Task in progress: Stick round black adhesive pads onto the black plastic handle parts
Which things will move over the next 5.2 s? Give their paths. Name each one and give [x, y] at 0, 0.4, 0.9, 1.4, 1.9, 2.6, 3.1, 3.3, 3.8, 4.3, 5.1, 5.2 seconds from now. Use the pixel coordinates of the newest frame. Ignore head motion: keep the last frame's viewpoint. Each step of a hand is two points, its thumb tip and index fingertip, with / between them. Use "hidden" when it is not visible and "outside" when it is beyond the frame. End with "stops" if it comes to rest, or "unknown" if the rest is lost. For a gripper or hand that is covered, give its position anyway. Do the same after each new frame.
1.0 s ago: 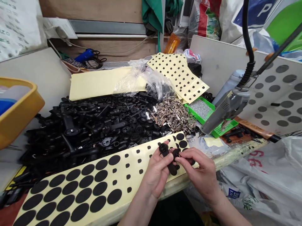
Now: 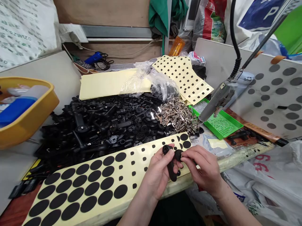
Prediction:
black plastic handle arm with ring end: [170, 163] [172, 162] [170, 161] [167, 160] [168, 160] [166, 158] [167, 160] [168, 161] [165, 164] [157, 152] [138, 151] [136, 151]
short black plastic sleeve: hidden hidden hidden hidden hidden hidden hidden hidden hidden [164, 150] [170, 156] [170, 156]
left hand: [176, 149]/[176, 146] [177, 152]/[174, 144] [177, 151]/[172, 143] [174, 149]/[169, 143] [175, 152]/[170, 142] [177, 153]/[168, 142] [176, 151]/[170, 143] [177, 151]/[171, 144] [171, 156]/[171, 150] [162, 155]/[165, 148] [152, 147]/[151, 135] [165, 151]/[168, 143]
right hand: [184, 156]/[181, 157] [185, 158]/[182, 159] [184, 157]/[181, 158] [182, 156]/[180, 153] [181, 158]/[180, 159] [181, 158]/[179, 160] [181, 160]/[181, 156] [182, 158]/[179, 154] [186, 149]/[184, 150] [180, 152]/[180, 156] [181, 152]/[180, 154] [184, 151]/[183, 153]

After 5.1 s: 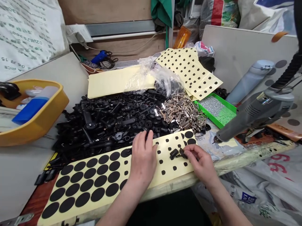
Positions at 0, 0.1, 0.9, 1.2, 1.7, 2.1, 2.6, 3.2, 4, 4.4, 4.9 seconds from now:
round black plastic cap with metal pin: [183, 153] [186, 152] [186, 153] [181, 153] [176, 153] [175, 155] [173, 154] [171, 156] stops
short black plastic sleeve: [174, 153] [174, 153] [168, 152] [167, 152] [167, 152] [165, 154] [166, 154] [165, 157] [167, 156] [164, 158] [163, 160]
left hand: [155, 144]/[154, 132] [168, 148]/[171, 140] [164, 146]/[169, 149] [164, 149]/[165, 149] [165, 152]/[164, 149] [167, 153]/[164, 150] [168, 153]/[164, 151] [168, 153]/[165, 156] [167, 151]/[171, 154] [176, 162]/[174, 153] [177, 165]/[172, 154]
right hand: [185, 150]/[184, 152] [188, 149]/[187, 151] [192, 153]/[190, 154] [187, 154]/[185, 155] [182, 153]/[179, 154] [177, 157]/[177, 147] [176, 159]/[174, 148] [175, 162]/[172, 152] [180, 158]/[174, 159] [179, 158]/[174, 162] [174, 160]/[175, 166]

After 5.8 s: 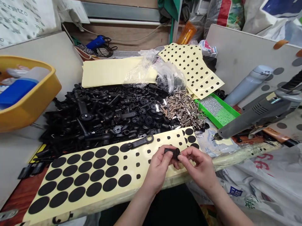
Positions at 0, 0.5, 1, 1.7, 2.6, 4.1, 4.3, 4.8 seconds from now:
round black plastic cap with metal pin: [176, 153] [181, 153] [181, 155] [180, 156] [178, 151] [190, 143] [194, 142] [191, 151]
short black plastic sleeve: [169, 152] [174, 152] [173, 156] [172, 155] [168, 151] [160, 145] [159, 145] [167, 149]
left hand: [174, 149]/[177, 150] [179, 150]/[179, 149] [182, 158]/[177, 154] [178, 156]/[176, 154] [174, 151]/[172, 148] [164, 146]/[159, 144] [162, 142]/[159, 141] [171, 148]/[167, 146]
right hand: [180, 155]/[182, 160] [181, 156]/[182, 147] [183, 158]/[181, 149] [180, 156]/[176, 155] [179, 155]/[177, 146] [189, 144]/[190, 138] [196, 140]/[192, 137] [185, 152]/[184, 149]

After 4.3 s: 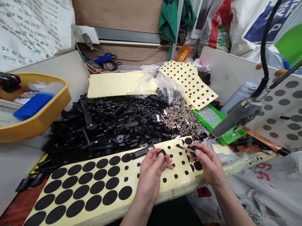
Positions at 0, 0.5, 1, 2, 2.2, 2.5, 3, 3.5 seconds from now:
round black plastic cap with metal pin: [194, 151] [191, 160] [195, 156] stops
short black plastic sleeve: [161, 154] [168, 158] [158, 165] [167, 172] [167, 171] [167, 170] [164, 170] [148, 168]
left hand: [164, 151]/[160, 150] [172, 157]/[169, 155] [164, 163]/[163, 158] [172, 170]/[169, 170] [172, 170]/[171, 170] [171, 171]/[170, 169] [168, 169]/[166, 167] [151, 168]/[153, 163]
right hand: [196, 149]/[192, 146] [186, 161]/[184, 158] [172, 177]/[167, 175] [178, 172]/[172, 173] [176, 170]/[173, 174] [173, 168]/[172, 172] [170, 168]/[167, 169] [193, 161]/[196, 153]

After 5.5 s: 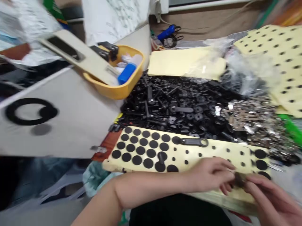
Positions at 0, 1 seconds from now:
round black plastic cap with metal pin: [238, 180] [252, 179]
left hand: [235, 178]/[239, 174] [249, 189]/[242, 170]

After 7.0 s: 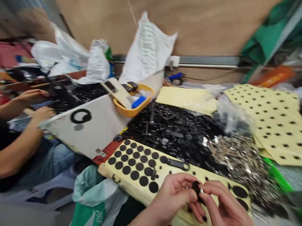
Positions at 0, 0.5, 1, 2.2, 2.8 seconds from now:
round black plastic cap with metal pin: [197, 188] [219, 186] [201, 174] [176, 185] [179, 186]
left hand: [201, 193]/[200, 181] [225, 193]/[221, 181] [206, 176]/[205, 173] [177, 193]/[181, 184] [180, 194]/[183, 185]
right hand: [203, 192]/[200, 193] [225, 189]/[223, 188] [209, 179]/[206, 178] [182, 188]/[176, 185] [185, 188]/[180, 186]

